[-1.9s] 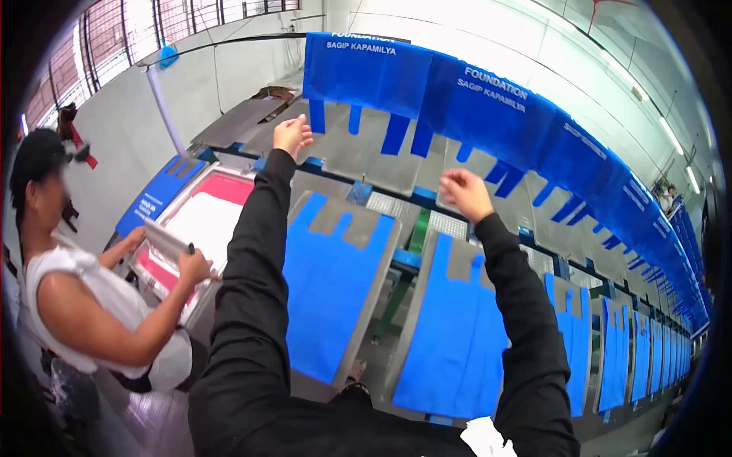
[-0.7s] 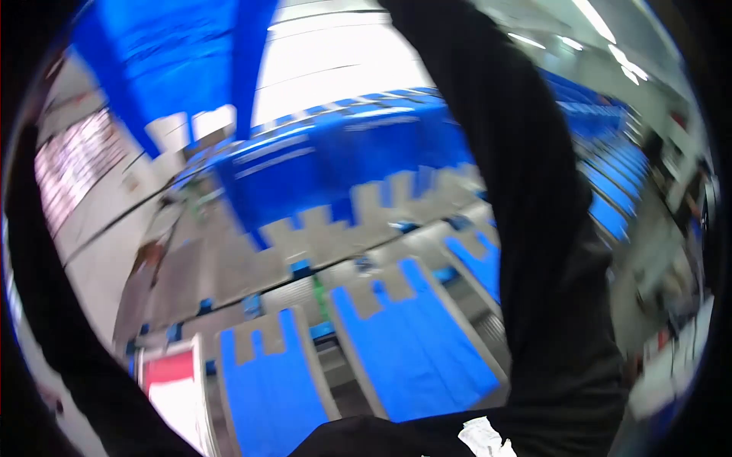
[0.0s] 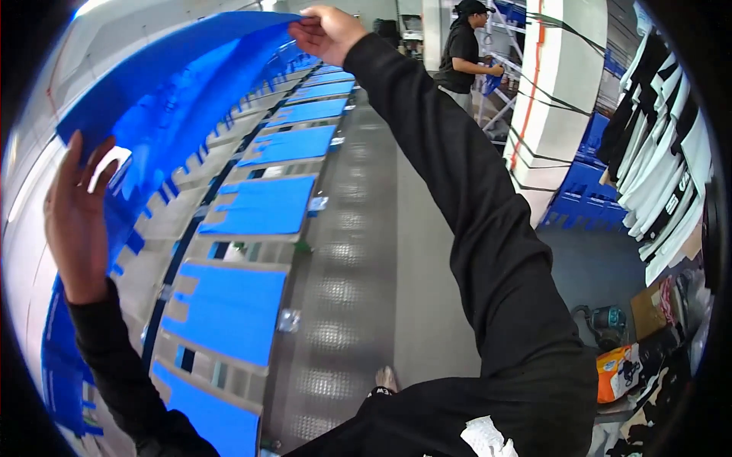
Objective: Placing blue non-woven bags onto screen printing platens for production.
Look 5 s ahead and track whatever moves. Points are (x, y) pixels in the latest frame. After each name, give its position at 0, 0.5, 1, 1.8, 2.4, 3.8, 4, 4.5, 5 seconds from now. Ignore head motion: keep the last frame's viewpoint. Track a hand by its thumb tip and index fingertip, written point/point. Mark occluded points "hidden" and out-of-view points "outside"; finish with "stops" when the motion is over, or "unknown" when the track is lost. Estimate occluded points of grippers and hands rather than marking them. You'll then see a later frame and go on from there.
blue printed non-woven bag: (183, 97) (399, 100) (434, 96) (467, 62) (491, 61) (555, 69) (562, 63) (553, 46) (544, 50)
left hand: (67, 166)/(84, 131) (355, 63)/(359, 64) (403, 65)/(406, 69) (474, 53)/(478, 54) (495, 52)/(494, 54) (545, 59)/(544, 59) (554, 51)/(552, 52) (540, 16)/(538, 16) (534, 33)/(531, 32)
right hand: (305, 12)/(297, 21) (455, 66)/(450, 71) (464, 73)/(463, 77) (477, 58)/(475, 59) (509, 66)/(508, 69) (580, 76)/(581, 76) (588, 67)/(588, 67) (571, 28)/(571, 27) (558, 37)/(557, 36)

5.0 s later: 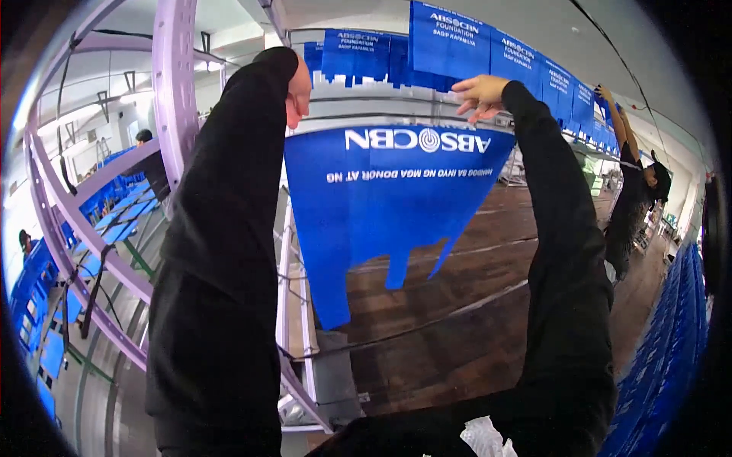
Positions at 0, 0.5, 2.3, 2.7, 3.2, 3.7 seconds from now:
blue printed non-woven bag: (389, 189) (350, 224) hidden hidden hidden hidden
left hand: (315, 115)/(300, 121) (270, 428)/(281, 416) unknown
right hand: (465, 93)/(462, 91) (404, 407)/(405, 407) unknown

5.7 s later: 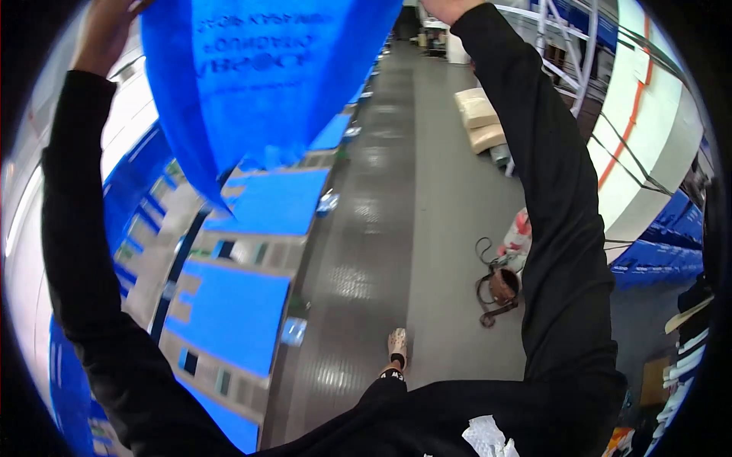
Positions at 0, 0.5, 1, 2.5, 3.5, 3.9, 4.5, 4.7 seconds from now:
blue printed non-woven bag: (257, 69) (479, 96) (537, 91) (619, 90) (618, 84) (614, 62) stops
left hand: outside (456, 12)/(458, 13) (524, 34)/(528, 38) (628, 69)/(628, 72) (608, 79)/(605, 77) (598, 28)/(596, 26) (584, 32)/(582, 30) (598, 34)/(595, 31)
right hand: outside (546, 48)/(541, 50) (596, 75)/(594, 77) (630, 71)/(629, 69) (627, 70)/(626, 70) (622, 41)/(621, 39) (610, 48)/(609, 48) (623, 50)/(621, 48)

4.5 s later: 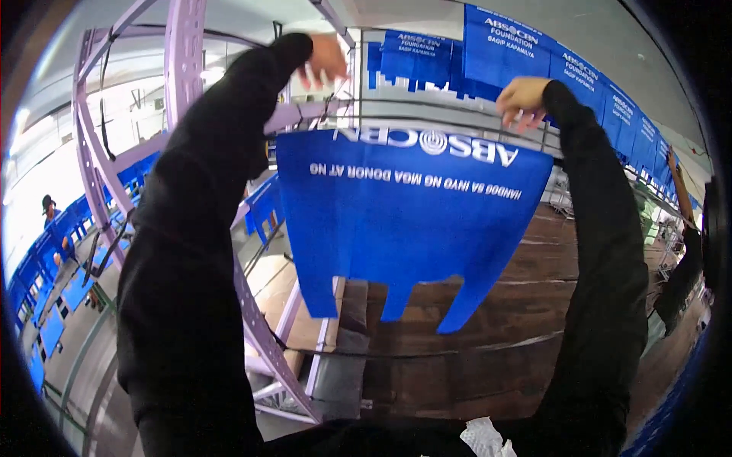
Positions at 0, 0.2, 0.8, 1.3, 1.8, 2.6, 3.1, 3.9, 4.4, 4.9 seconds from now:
left hand: (340, 87)/(344, 82) (332, 50)/(331, 44) outside (107, 449)/(109, 452) unknown
right hand: (500, 106)/(500, 109) (555, 83)/(546, 76) outside (123, 403)/(124, 403) unknown

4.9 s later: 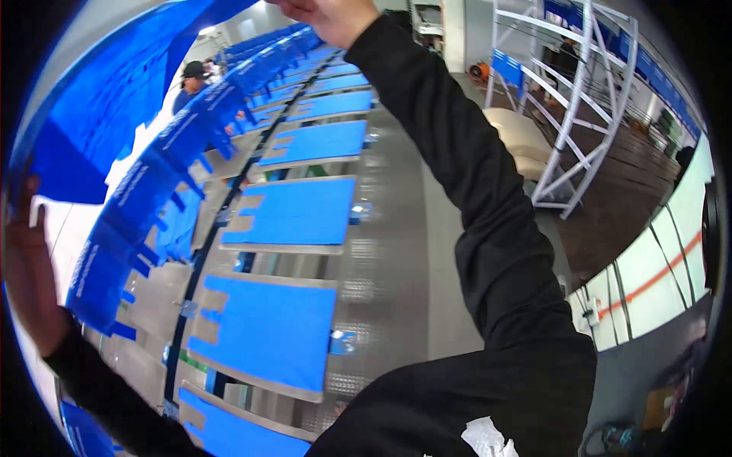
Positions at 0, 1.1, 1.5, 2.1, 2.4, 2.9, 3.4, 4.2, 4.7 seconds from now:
blue printed non-woven bag: (109, 91) (550, 159) (597, 157) (636, 157) (642, 156) (641, 108) (629, 93) (611, 93) (632, 95)
left hand: (26, 181)/(38, 146) (562, 115)/(565, 110) (611, 131)/(610, 131) (650, 146)/(648, 145) (649, 138)/(648, 138) (643, 80)/(640, 79) (643, 68)/(641, 68) (610, 55)/(607, 55) (624, 139)/(620, 141)
right hand: outside (563, 127)/(563, 122) (621, 164)/(621, 161) (652, 165)/(653, 169) (650, 179)/(651, 180) (664, 110)/(661, 106) (648, 99)/(647, 96) (635, 77)/(633, 72) (638, 141)/(636, 138)

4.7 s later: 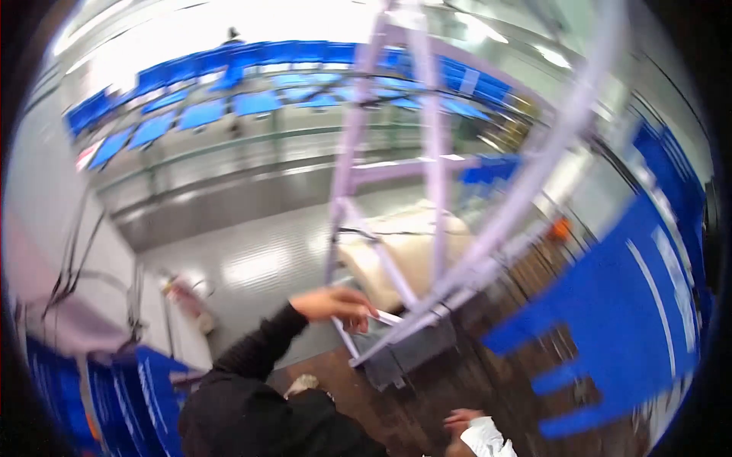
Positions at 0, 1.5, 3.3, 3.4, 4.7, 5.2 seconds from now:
blue printed non-woven bag: hidden (130, 87) (142, 57) (145, 56) (233, 189) (252, 274)
left hand: (351, 325)/(359, 327) (121, 173)/(122, 177) (125, 43)/(129, 37) (125, 43)/(129, 37) (244, 126)/(252, 140) (240, 205)/(246, 209)
right hand: (458, 420)/(462, 407) (155, 133)/(156, 135) (167, 36)/(169, 36) (170, 34)/(171, 36) (226, 135)/(232, 131) (207, 222)/(222, 215)

